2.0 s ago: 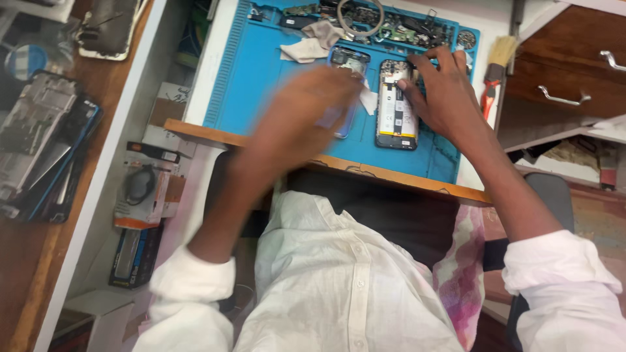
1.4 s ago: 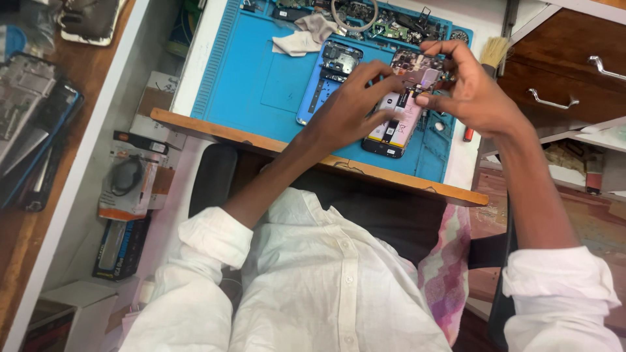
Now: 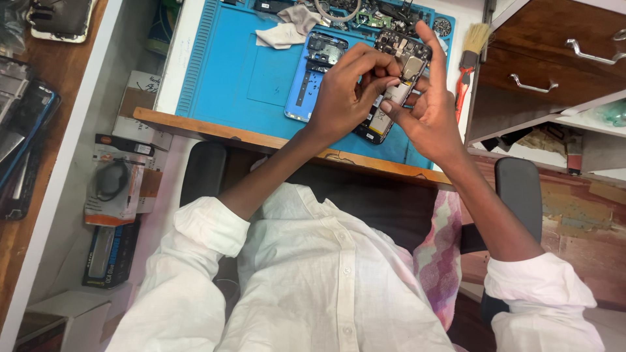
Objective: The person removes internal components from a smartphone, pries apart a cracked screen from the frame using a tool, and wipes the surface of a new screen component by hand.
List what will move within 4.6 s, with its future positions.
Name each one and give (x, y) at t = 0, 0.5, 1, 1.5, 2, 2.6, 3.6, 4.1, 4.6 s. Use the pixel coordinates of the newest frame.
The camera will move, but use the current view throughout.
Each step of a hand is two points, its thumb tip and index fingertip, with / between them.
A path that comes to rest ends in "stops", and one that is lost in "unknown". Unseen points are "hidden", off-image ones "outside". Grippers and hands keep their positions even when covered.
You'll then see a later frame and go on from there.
opened smartphone with exposed battery: (392, 87) (397, 88) (395, 88) (394, 90) (402, 87) (414, 79) stops
small black loudspeaker module: (370, 134) (368, 133) (367, 137) (364, 136) (372, 131) (385, 126) (380, 130) hidden hidden
left hand: (396, 81)/(394, 69) (383, 72)/(385, 62) (388, 84)/(390, 68) (384, 77)/(385, 65) (386, 78)/(388, 65) (387, 141)/(389, 112) (383, 140)/(389, 118) (377, 101)/(379, 86) (336, 53)/(338, 47)
right hand: (386, 104)/(427, 31) (399, 98)/(442, 31) (391, 99)/(439, 33) (386, 104)/(434, 36) (404, 93)/(446, 35) (417, 87)/(459, 28) (413, 91)/(452, 32) (423, 86)/(463, 30) (422, 87)/(459, 32)

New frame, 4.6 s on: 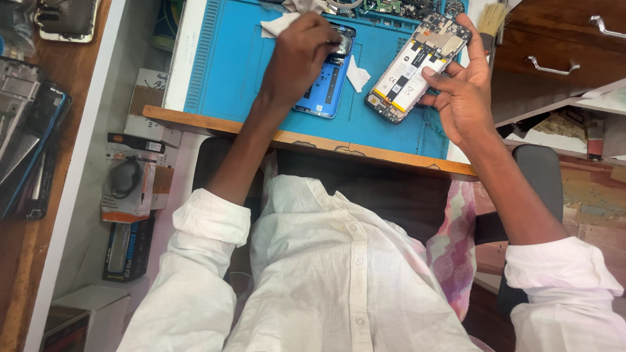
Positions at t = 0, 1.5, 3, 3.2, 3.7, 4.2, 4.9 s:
opened smartphone with exposed battery: (418, 68) (412, 76) (403, 83) (396, 92) (393, 91) (401, 91) (395, 95)
left hand: (336, 44)/(338, 38) (377, 121)/(381, 115) (388, 77)/(379, 27) (385, 71)/(385, 41) (387, 78)/(387, 55) (299, 13)/(294, 18) (332, 74)/(336, 43)
right hand: (425, 73)/(461, 15) (421, 77)/(447, 22) (439, 53)/(431, 29) (429, 59)/(420, 38) (427, 63)/(419, 38) (435, 60)/(426, 41) (425, 66)/(418, 46)

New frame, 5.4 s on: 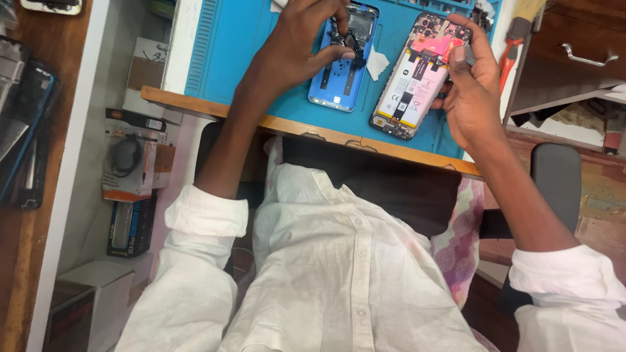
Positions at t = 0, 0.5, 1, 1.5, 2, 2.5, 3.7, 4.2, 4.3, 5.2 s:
opened smartphone with exposed battery: (420, 78) (417, 77) (410, 84) (397, 84) (395, 90) stops
black plastic motherboard cover: (357, 26) (357, 26) (360, 1) (347, 15) outside (405, 33) (401, 38) (400, 54) (401, 39) (402, 37)
left hand: (353, 60)/(344, 26) (334, 88)/(325, 69) (343, 46)/(344, 9) (331, 58)/(331, 17) (344, 51)/(339, 8) (396, 74)/(390, 35) (390, 63)/(402, 45) (386, 69)/(387, 61) (389, 65)/(386, 51) (388, 61)/(373, 55)
right hand: (458, 45)/(450, 25) (453, 47)/(447, 29) (440, 54)/(436, 44) (424, 60)/(420, 42) (421, 74)/(415, 49) (443, 49)/(409, 52) (449, 47)/(408, 59) (448, 51)/(409, 61) (448, 50)/(409, 59) (442, 53)/(407, 62)

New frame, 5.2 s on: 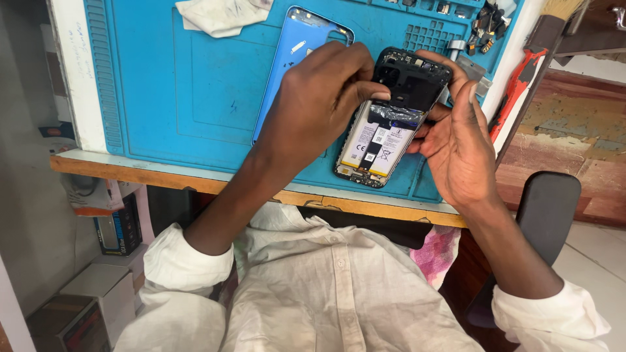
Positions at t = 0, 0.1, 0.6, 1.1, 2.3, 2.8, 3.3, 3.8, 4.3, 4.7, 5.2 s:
black plastic motherboard cover: (410, 85) (411, 82) (412, 87) (416, 113) (410, 93) (409, 87) (420, 141) (416, 125) (412, 94) (408, 87) (406, 86)
left hand: (388, 88)/(365, 75) (390, 89)/(375, 60) (388, 113)/(397, 60) (379, 116)/(401, 105) (387, 117)/(393, 67) (387, 115)/(393, 53) (363, 120)/(391, 120) (374, 148)/(391, 103) (368, 129)/(379, 74) (377, 119)/(385, 62) (381, 114)/(390, 61)
right hand: (480, 81)/(423, 61) (482, 82)/(424, 62) (483, 83)/(426, 57) (491, 82)/(425, 64) (465, 89)/(428, 66) (466, 89)/(427, 66) (468, 93)/(431, 66) (470, 88)/(430, 67) stops

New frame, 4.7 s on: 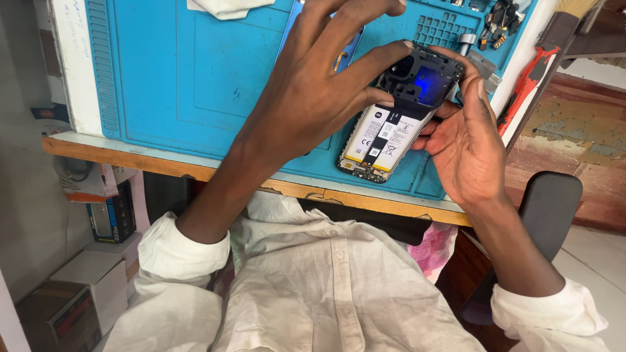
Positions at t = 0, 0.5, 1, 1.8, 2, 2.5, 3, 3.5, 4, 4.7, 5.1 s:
black plastic motherboard cover: (423, 78) (420, 78) (420, 77) (397, 139) (389, 166) (379, 29) (365, 22) (402, 53) (414, 76) (421, 77) (420, 79)
left hand: (387, 111)/(400, 51) (391, 106)/(404, 50) (394, 101)/(410, 44) (366, 138)/(393, 105) (350, 153)/(367, 118) (337, 29)/outside (326, 22)/outside (367, 62)/(366, 20) (377, 86)/(401, 35) (388, 99)/(408, 45) (392, 109)/(407, 43)
right hand: (488, 82)/(436, 52) (488, 79)/(434, 57) (490, 75)/(434, 54) (498, 73)/(438, 60) (462, 91)/(438, 57) (403, 121)/(436, 54) (448, 89)/(438, 49) (444, 90)/(435, 56) (446, 90)/(438, 58) (491, 82)/(434, 60) (495, 81)/(437, 59)

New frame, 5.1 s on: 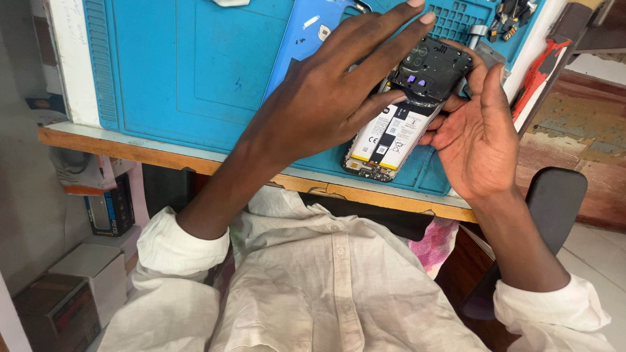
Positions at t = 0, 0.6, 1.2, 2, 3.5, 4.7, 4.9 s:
black plastic motherboard cover: (430, 70) (430, 75) (427, 38) (426, 78) (430, 105) (425, 79) (427, 90)
left hand: (400, 102)/(418, 32) (397, 86)/(403, 38) (389, 45)/(393, 34) (395, 111)/(407, 63) (386, 87)/(412, 77) (379, 97)/(397, 57) (384, 95)/(397, 72)
right hand: (508, 73)/(447, 50) (505, 70)/(442, 63) (502, 72)/(436, 53) (500, 69)/(437, 59) (509, 72)/(438, 59) (508, 73)/(440, 65) (503, 73)/(438, 65)

